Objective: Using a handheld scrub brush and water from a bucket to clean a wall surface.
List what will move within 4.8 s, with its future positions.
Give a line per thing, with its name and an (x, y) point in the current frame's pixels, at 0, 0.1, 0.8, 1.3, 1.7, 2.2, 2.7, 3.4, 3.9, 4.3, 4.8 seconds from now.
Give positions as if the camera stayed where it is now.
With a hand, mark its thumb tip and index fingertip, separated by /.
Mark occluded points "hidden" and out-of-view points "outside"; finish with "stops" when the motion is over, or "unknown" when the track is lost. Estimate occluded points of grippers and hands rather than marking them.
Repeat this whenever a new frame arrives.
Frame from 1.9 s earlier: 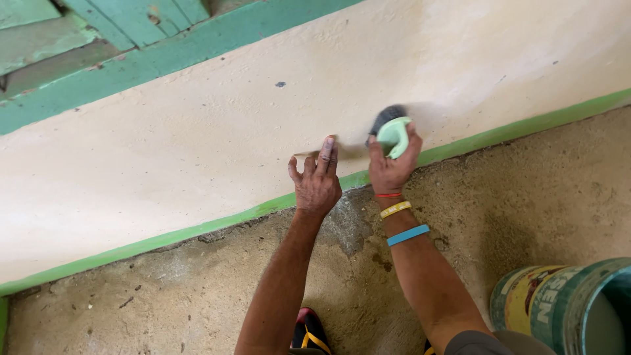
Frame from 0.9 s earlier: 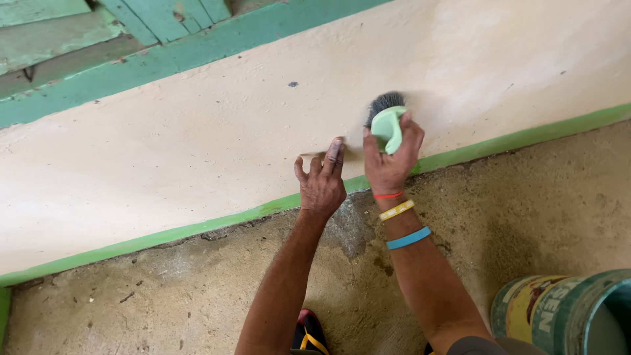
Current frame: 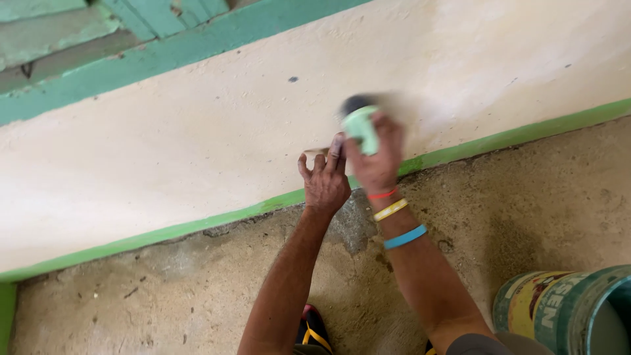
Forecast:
mint green scrub brush with dark bristles: (360, 123) (389, 114) (384, 105) (375, 90) (401, 68) (350, 78) (370, 78) (364, 61) (366, 93) (356, 127) (383, 127)
left hand: (346, 173)/(343, 147) (341, 170)/(342, 144) (336, 170)/(338, 143) stops
right hand: (352, 135)/(374, 112) (358, 131)/(384, 110) (357, 120)/(383, 101) (358, 104)/(392, 73) (359, 95)/(400, 61) (345, 93)/(385, 52) (357, 95)/(387, 63) (356, 78)/(396, 41) (353, 109)/(381, 80) (361, 135)/(383, 114) (368, 137)/(394, 118)

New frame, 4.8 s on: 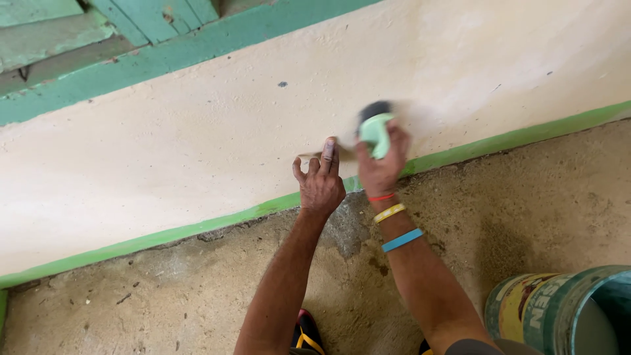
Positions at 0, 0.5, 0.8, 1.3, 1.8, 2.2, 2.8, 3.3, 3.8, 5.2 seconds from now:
mint green scrub brush with dark bristles: (375, 127) (401, 129) (398, 128) (367, 135) (403, 113) (399, 115) (362, 130) (383, 134) (360, 144) (368, 147)
left hand: (330, 170)/(331, 144) (333, 172)/(334, 147) (336, 180)/(345, 156) (332, 181)/(341, 153) (329, 183)/(341, 153) (330, 181)/(338, 151) (331, 180)/(340, 152) (331, 182)/(341, 152) (331, 182)/(340, 151) (322, 193)/(332, 161)
right hand: (360, 137)/(386, 118) (375, 139)/(401, 125) (372, 140)/(396, 124) (364, 140)/(393, 122) (384, 127)/(425, 108) (381, 125)/(418, 106) (357, 138)/(385, 120) (362, 144)/(385, 129) (353, 150)/(375, 137) (365, 147)/(395, 141)

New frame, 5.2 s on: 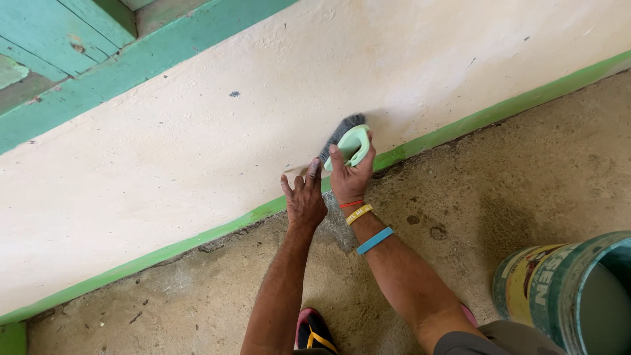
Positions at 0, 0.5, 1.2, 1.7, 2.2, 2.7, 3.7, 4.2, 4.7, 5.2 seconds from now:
mint green scrub brush with dark bristles: (347, 142) (372, 141) (367, 143) (367, 144) (329, 157) (355, 136) (316, 164) (305, 155) (333, 153) (351, 139)
left hand: (310, 195)/(315, 160) (309, 195)/(315, 160) (309, 192)/(315, 159) (309, 193)/(315, 160) (309, 193)/(315, 161) (297, 202)/(311, 173) (303, 205)/(304, 178) (302, 205)/(303, 181) (303, 205)/(308, 174) (313, 191)/(319, 161)
right hand: (344, 144)/(376, 132) (356, 143)/(387, 134) (353, 145)/(384, 135) (350, 149)/(381, 138) (327, 160)/(345, 147) (339, 146)/(366, 129) (306, 170)/(311, 161) (299, 167)/(311, 150) (319, 158)/(334, 147) (335, 146)/(370, 131)

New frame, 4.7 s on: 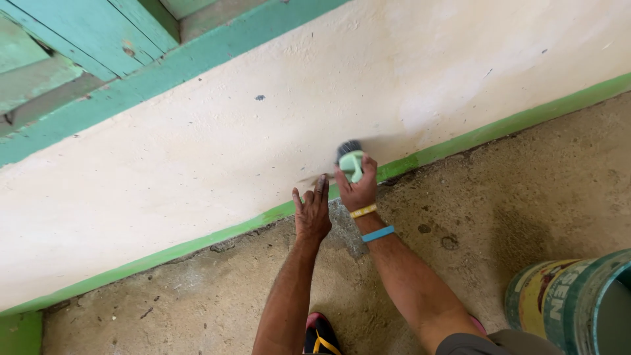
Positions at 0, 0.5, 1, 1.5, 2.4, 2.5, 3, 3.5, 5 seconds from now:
mint green scrub brush with dark bristles: (351, 161) (369, 147) (372, 142) (382, 159) (366, 146) (375, 147) (381, 158) (371, 147) (324, 145)
left hand: (318, 211)/(324, 180) (329, 197)/(336, 168) (328, 198)/(333, 165) (328, 197)/(334, 165) (328, 197)/(333, 166) (328, 198)/(333, 165) (329, 197)/(334, 165) (331, 195)/(334, 166) (339, 198)/(336, 165)
right hand: (336, 165)/(352, 154) (353, 154)/(388, 140) (364, 145)/(396, 137) (376, 152)/(404, 153) (366, 141)/(396, 142) (370, 144)/(398, 143) (375, 148)/(403, 151) (369, 142)/(396, 142) (324, 151)/(349, 129)

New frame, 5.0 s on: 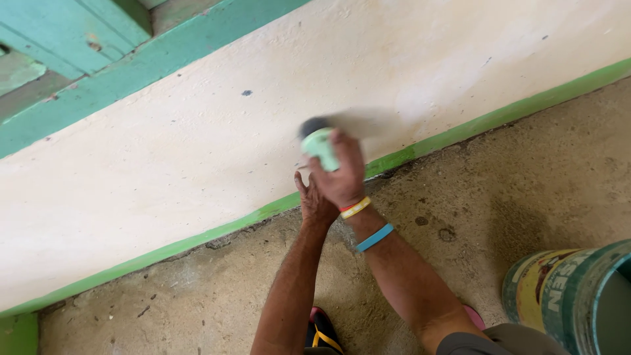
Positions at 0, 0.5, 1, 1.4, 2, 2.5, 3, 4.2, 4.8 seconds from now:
mint green scrub brush with dark bristles: (318, 142) (358, 117) (304, 136) (298, 127) (377, 140) (366, 157) (357, 167) (374, 157) (371, 163)
left hand: (335, 194)/(332, 161) (336, 193)/(333, 160) (339, 192)/(333, 159) (330, 192)/(331, 161) (322, 191)/(330, 158) (323, 190)/(333, 161) (321, 191)/(331, 163) stops
right hand: (319, 148)/(345, 125) (329, 132)/(363, 107) (310, 142)/(335, 115) (306, 134)/(336, 103) (363, 140)/(399, 129) (352, 161)/(388, 150) (350, 167)/(381, 159) (374, 154)/(396, 157) (375, 159)/(394, 163)

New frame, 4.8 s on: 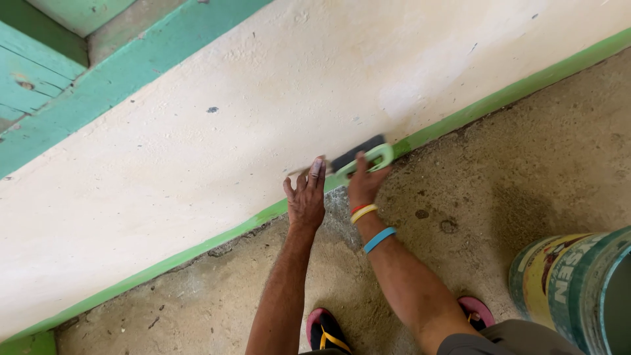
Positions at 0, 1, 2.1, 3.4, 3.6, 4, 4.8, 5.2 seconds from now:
mint green scrub brush with dark bristles: (361, 158) (359, 152) (353, 172) (343, 175) (349, 181) (375, 165) (362, 175) (360, 170)
right hand: (364, 154)/(385, 156) (365, 148)/(384, 150) (353, 168)/(361, 167) (336, 177)/(349, 173) (347, 177)/(360, 178) (376, 160)/(393, 160) (363, 170)/(381, 167) (358, 169)/(387, 168)

